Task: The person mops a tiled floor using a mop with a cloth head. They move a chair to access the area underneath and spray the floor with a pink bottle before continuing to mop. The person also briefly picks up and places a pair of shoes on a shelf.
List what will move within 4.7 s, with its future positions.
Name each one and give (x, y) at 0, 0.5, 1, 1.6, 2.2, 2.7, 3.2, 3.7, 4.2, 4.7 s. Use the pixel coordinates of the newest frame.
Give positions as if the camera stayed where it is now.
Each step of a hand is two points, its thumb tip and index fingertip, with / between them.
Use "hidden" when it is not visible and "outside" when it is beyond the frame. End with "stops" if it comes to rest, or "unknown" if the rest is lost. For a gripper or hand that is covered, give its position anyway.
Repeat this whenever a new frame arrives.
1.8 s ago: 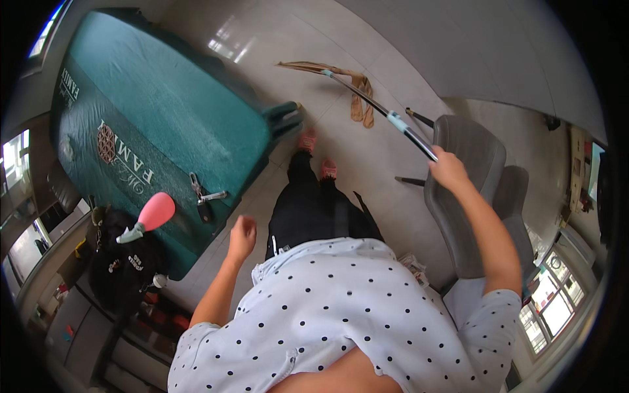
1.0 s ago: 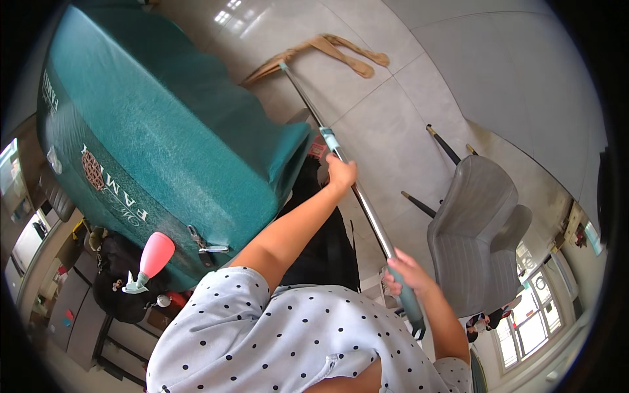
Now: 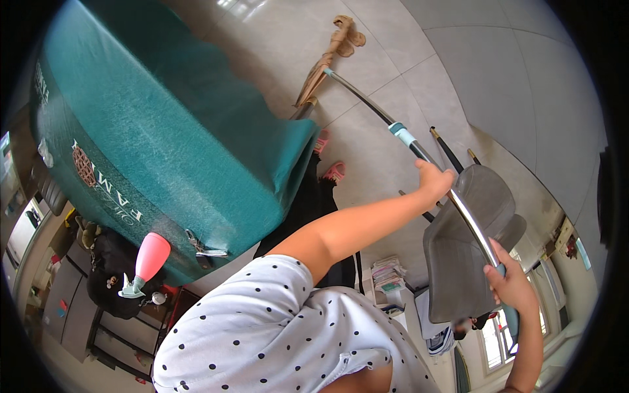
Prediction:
flat mop with teal and steel handle and tan cloth head: (402, 134) (392, 130) (417, 157) (420, 163) (345, 117) (388, 204) (379, 222) (347, 242) (302, 287) (306, 280)
left hand: (448, 171)/(431, 165) (438, 162)/(422, 157) (451, 196)/(433, 185) (449, 213)/(432, 201) (381, 146)/(365, 142) (383, 261)/(385, 251) (375, 257)/(367, 243) (343, 259)/(336, 260) (304, 303)/(296, 298) (305, 274)/(301, 276)
right hand: (488, 273)/(490, 241) (482, 260)/(484, 231) (470, 290)/(476, 267) (456, 320)/(463, 292) (417, 231)/(420, 212) (388, 315)/(396, 306) (359, 328)/(364, 314) (325, 323)/(335, 311) (300, 360)/(308, 348) (315, 341)/(319, 328)

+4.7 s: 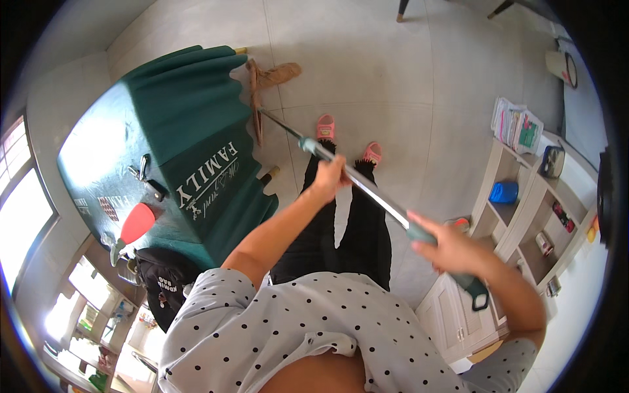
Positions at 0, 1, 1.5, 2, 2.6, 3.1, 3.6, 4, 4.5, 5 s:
flat mop with teal and steel handle and tan cloth head: (311, 146) (321, 90) (295, 64) (317, 105) (304, 114) (380, 161) (401, 202) (380, 101) (400, 236) (374, 229)
left hand: (343, 157)/(343, 165) (316, 82)/(314, 90) (305, 53)/(307, 59) (349, 121)/(348, 127) (341, 128)/(341, 138) (405, 184)/(399, 192) (414, 231)/(399, 225) (381, 133)/(367, 132) (395, 273)/(387, 276) (388, 263)/(382, 270)
right hand: (417, 249)/(413, 216) (423, 103)/(407, 89) (439, 41)/(432, 27) (463, 185)/(457, 159) (437, 203)/(427, 191) (452, 276)/(448, 263) (428, 330)/(429, 313) (401, 242)/(398, 223) (397, 331)/(401, 320) (400, 333)/(403, 319)

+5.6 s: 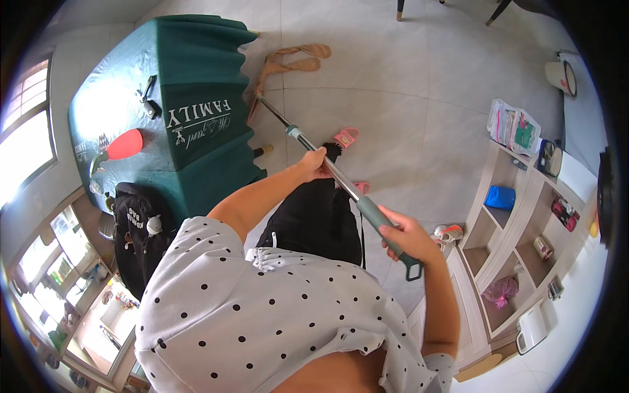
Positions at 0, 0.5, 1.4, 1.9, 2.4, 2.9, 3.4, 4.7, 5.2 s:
flat mop with teal and steel handle and tan cloth head: (294, 132) (289, 110) (345, 137) (282, 85) (280, 73) (350, 131) (280, 76) (406, 226) (415, 196)
left hand: (326, 150)/(328, 160) (328, 126)/(331, 133) (370, 134)/(377, 140) (301, 70)/(311, 72) (319, 56)/(326, 57) (396, 156)/(400, 168) (315, 88)/(316, 96) (405, 261)/(396, 264) (397, 222)/(391, 222)
right hand: (382, 230)/(379, 207) (404, 188)/(396, 164) (468, 171)/(454, 151) (377, 19)/(379, 9) (387, 6)/outside (479, 229)/(480, 199) (371, 106)/(366, 100) (395, 339)/(399, 326) (401, 305)/(399, 290)

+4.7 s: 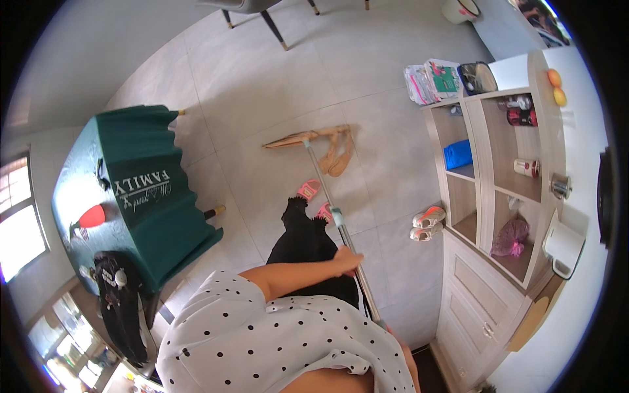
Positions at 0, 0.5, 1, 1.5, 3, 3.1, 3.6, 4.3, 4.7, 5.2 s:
flat mop with teal and steel handle and tan cloth head: (338, 217) (335, 185) (388, 235) (419, 159) (409, 235) (381, 243) (364, 248) (380, 192) (337, 274) (340, 304)
left hand: (360, 254)/(351, 261) (341, 222)/(335, 226) (387, 273)/(373, 266) (402, 188)/(395, 188) (369, 251)/(366, 246) (336, 265)/(330, 264) (340, 285)/(330, 280) (346, 217)/(340, 218) (306, 303)/(300, 303) (326, 337)/(317, 341)
right hand: (381, 341)/(383, 325) (365, 299)/(362, 286) (404, 352)/(394, 339) (429, 262)/(419, 251) (358, 308)/(351, 299) (336, 327)/(330, 317) (321, 354)/(318, 344) (370, 303)/(363, 288) (324, 362)/(321, 350) (314, 385)/(312, 374)

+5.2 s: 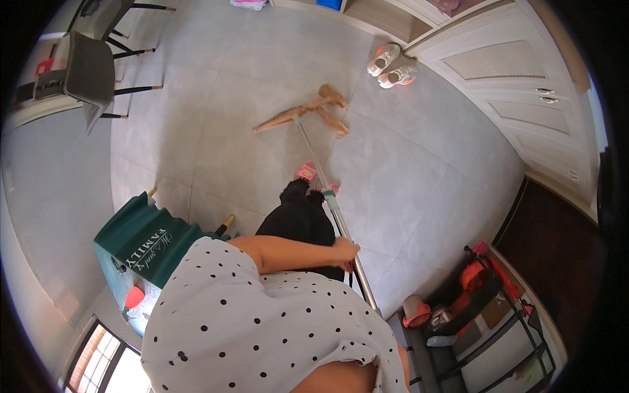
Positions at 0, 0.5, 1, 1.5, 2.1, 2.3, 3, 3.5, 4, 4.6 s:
flat mop with teal and steel handle and tan cloth head: (330, 198) (336, 197) (281, 191) (216, 170) (348, 212) (387, 241) (366, 162) (397, 242) (339, 261) (304, 298)
left hand: (358, 247)/(352, 258) (350, 241)/(343, 249) (321, 223)/(323, 235) (245, 175)/(253, 180) (373, 247)/(373, 242) (410, 270)/(405, 270) (376, 193)/(370, 191) (410, 275)/(402, 274) (379, 271)/(381, 277) (337, 276)/(342, 278)
right hand: (369, 317)/(369, 303) (364, 326)/(363, 312) (375, 306)/(373, 292) (285, 227)/(283, 217) (421, 298)/(415, 290) (434, 322)/(430, 315) (399, 271)/(392, 274) (423, 340)/(420, 331) (428, 333)/(425, 319) (401, 323)/(392, 304)

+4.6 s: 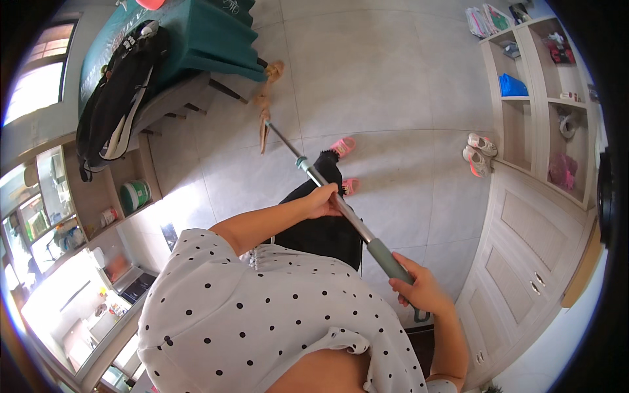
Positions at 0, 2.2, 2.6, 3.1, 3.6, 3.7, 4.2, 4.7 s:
flat mop with teal and steel handle and tan cloth head: (304, 164) outside outside outside (306, 16) (322, 36) (312, 46) outside
left hand: (338, 190)/(339, 196) outside outside outside (348, 34)/(349, 33) (359, 60)/(362, 59) (344, 84)/(338, 86) (312, 13)/(316, 13)

